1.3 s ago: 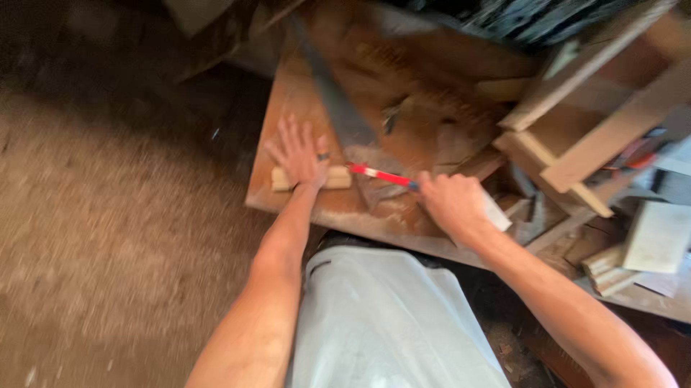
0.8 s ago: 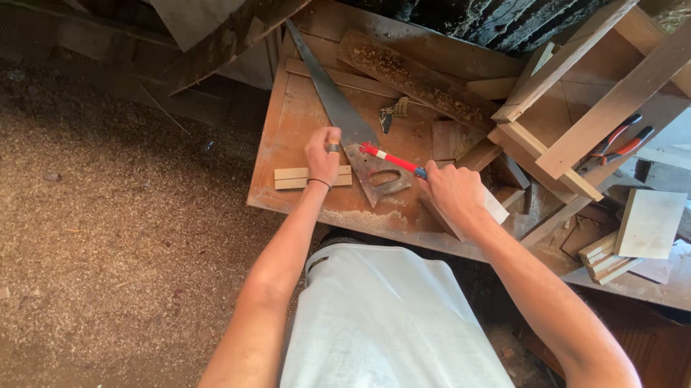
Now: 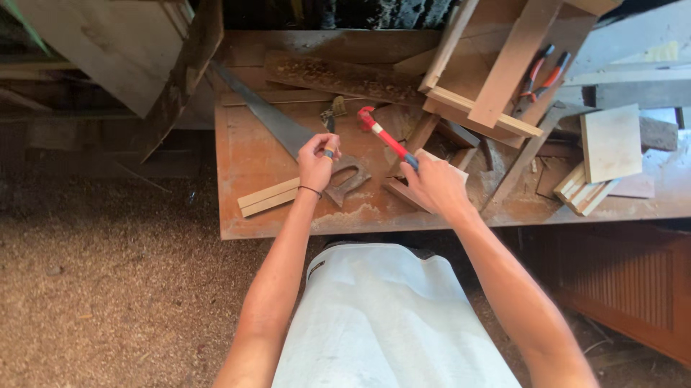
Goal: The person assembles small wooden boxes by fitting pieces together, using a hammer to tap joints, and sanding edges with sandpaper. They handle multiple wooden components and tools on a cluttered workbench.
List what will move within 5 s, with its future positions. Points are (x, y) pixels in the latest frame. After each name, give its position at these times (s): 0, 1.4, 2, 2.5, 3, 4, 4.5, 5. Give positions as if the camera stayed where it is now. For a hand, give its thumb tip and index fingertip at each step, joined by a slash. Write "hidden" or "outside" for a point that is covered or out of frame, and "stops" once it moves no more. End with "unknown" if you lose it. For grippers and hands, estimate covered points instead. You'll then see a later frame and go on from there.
red claw hammer: (393, 145) (368, 180) (357, 133) (352, 134) (358, 141) stops
short wooden strip with marked lines: (274, 195) (288, 194) (258, 183) (248, 189) (252, 187) (261, 192) (265, 184) (281, 170)
left hand: (335, 138)/(337, 138) (303, 203)/(289, 181) (273, 191)/(247, 184) (235, 181)/(237, 178) (234, 193)/(240, 188) (226, 195)/(239, 195) (244, 191)/(248, 188) (279, 172)/(277, 168)
right hand: (404, 166)/(420, 170) (385, 204)/(391, 201) (360, 161)/(368, 150) (359, 166)/(355, 143) (286, 177)/(285, 174) (300, 169)/(296, 171) (303, 175)/(305, 168) (366, 135)/(365, 129)

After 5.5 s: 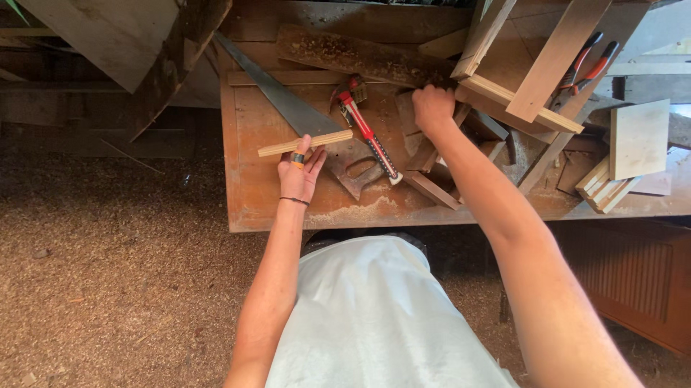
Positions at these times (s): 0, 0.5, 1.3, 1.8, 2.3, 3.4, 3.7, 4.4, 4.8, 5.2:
short wooden strip with marked lines: (306, 142) (327, 139) (302, 137) (283, 158) (253, 172) (257, 179) (253, 173) (269, 162) (349, 148) (431, 135)
small bag of nails with yellow label: (347, 106) (347, 106) (355, 112) (290, 160) (266, 162) (257, 174) (261, 159) (292, 144) (402, 150) (481, 165)
left hand: (307, 142)/(304, 140) (329, 137)/(322, 134) (297, 141)/(298, 135) (275, 159)/(283, 156) (260, 174)/(251, 152) (261, 180)/(254, 161) (260, 175)/(250, 155) (277, 163)/(268, 146) (315, 127)/(304, 110) (398, 113)/(391, 105)
right hand: (426, 108)/(425, 101) (393, 104)/(395, 98) (357, 112)/(352, 104) (283, 156)/(292, 153) (256, 153)/(272, 153) (248, 168)/(261, 166) (252, 151)/(270, 151) (289, 132)/(298, 138) (408, 139)/(407, 134) (497, 155)/(492, 155)

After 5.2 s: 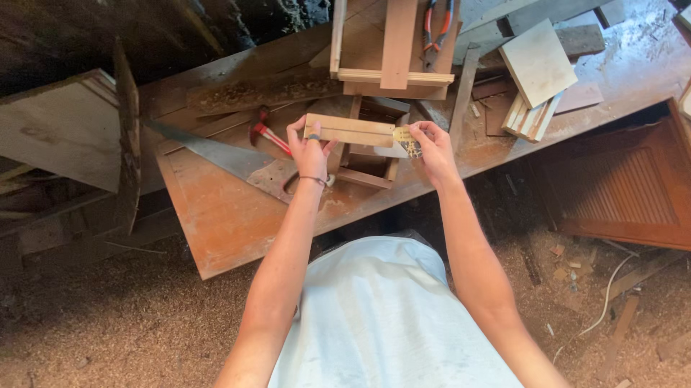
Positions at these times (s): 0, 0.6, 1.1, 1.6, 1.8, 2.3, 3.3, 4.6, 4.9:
short wooden strip with marked lines: (350, 130) (382, 131) (383, 134) (382, 134) (381, 133) (398, 105) (380, 130) (441, 91) (432, 71)
small bag of nails with yellow label: (407, 140) (431, 142) (430, 146) (428, 147) (427, 147) (454, 118) (422, 150) (474, 57) (459, 68)
left hand: (315, 123)/(307, 119) (354, 119)/(350, 115) (378, 146)/(357, 119) (375, 144)/(356, 116) (367, 132)/(353, 113) (358, 103)/(354, 89) (357, 130)/(347, 108) (417, 130)/(413, 121) (424, 111)/(421, 106)
right hand: (413, 126)/(410, 128) (439, 130)/(439, 132) (438, 133)/(434, 135) (435, 135)/(433, 137) (436, 135)/(433, 138) (468, 108)/(467, 108) (429, 138)/(427, 140) (487, 40)/(485, 42) (464, 48)/(465, 51)

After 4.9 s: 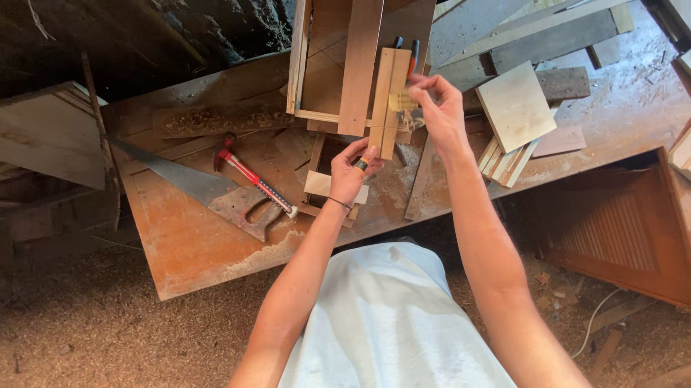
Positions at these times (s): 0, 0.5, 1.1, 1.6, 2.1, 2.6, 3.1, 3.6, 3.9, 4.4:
short wooden strip with marked lines: (388, 103) (380, 88) (378, 86) (378, 86) (374, 82) (379, 83) (422, 108) (529, 119) (547, 108) (547, 108)
long plank with one brown and one white face: (552, 42) (552, 42) (552, 42) (552, 42) (552, 42) (552, 42) (552, 42) (552, 42) (552, 42) (558, 71)
left hand: (374, 148)/(375, 140) (366, 136)/(352, 133) (361, 134)/(363, 141) (362, 132)/(361, 140) (361, 131)/(362, 137) (365, 132)/(367, 135) (396, 165)/(399, 162) (508, 123)/(508, 118) (518, 66)/(517, 63) (518, 60)/(502, 67)
right hand: (411, 88)/(413, 91) (390, 103)/(392, 101) (388, 101)/(393, 94) (386, 100)/(390, 96) (384, 97)/(391, 86) (390, 101)/(397, 93) (434, 133)/(436, 122) (549, 124)/(552, 117) (597, 89)/(601, 79) (636, 45)/(661, 39)

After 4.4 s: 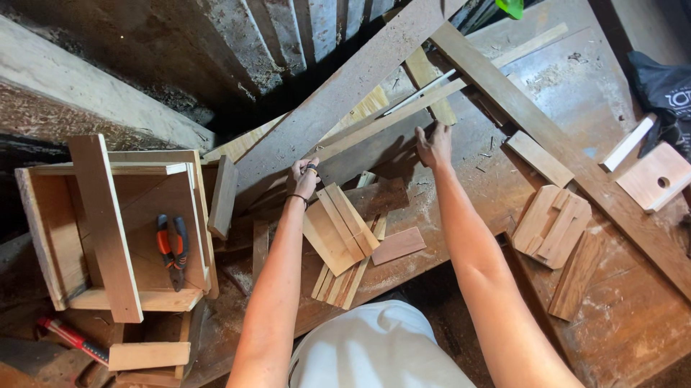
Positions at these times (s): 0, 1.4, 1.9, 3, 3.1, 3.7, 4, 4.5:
small bag of nails with yellow label: hidden (288, 155) (226, 219) hidden hidden (128, 345) (126, 335) (122, 320)
long plank with one brown and one white face: (373, 149) (210, 228) (151, 243) (128, 233) (94, 273) outside outside outside
left hand: (317, 157)/(312, 161) (153, 342)/(156, 318) (128, 346)/(110, 330) (145, 356)/(61, 344) (86, 367)/(39, 344) outside outside outside
right hand: (416, 126)/(439, 116) (216, 158)/(218, 149) (142, 249)/(153, 223) (101, 260)/(107, 237) (72, 302)/(73, 279) (64, 383)/(53, 377) (32, 382)/(23, 370) outside

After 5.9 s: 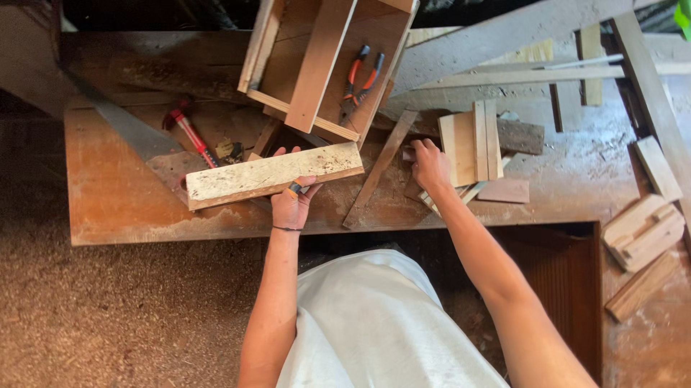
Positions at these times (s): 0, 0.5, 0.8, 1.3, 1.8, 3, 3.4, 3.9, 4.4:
red claw hammer: (198, 142) (198, 142) (198, 142) (198, 142) (180, 127) (121, 155) (124, 182) (130, 188) (137, 202)
long plank with one brown and one white face: (275, 176) (160, 203) (85, 218) (26, 179) (15, 164) (51, 147) (38, 138) outside outside
reddish-brown sandpaper piece: (411, 154) (248, 161) (156, 143) hidden hidden hidden (67, 123) stops
left hand: (309, 179)/(285, 148) (187, 206)/(163, 182) (105, 217)/(103, 215) (49, 181)/(45, 172) (45, 163)/(43, 155) (75, 151)/(75, 152) (57, 143)/(65, 131) outside/(15, 108) outside/(7, 99)
right hand: (416, 163)/(414, 143) (244, 176)/(251, 146) (161, 149)/(152, 125) (172, 131)/(171, 109) (159, 126)/(157, 105) (90, 160)/(79, 127) (88, 184)/(81, 157) (84, 189)/(92, 163) (83, 198)/(97, 188)

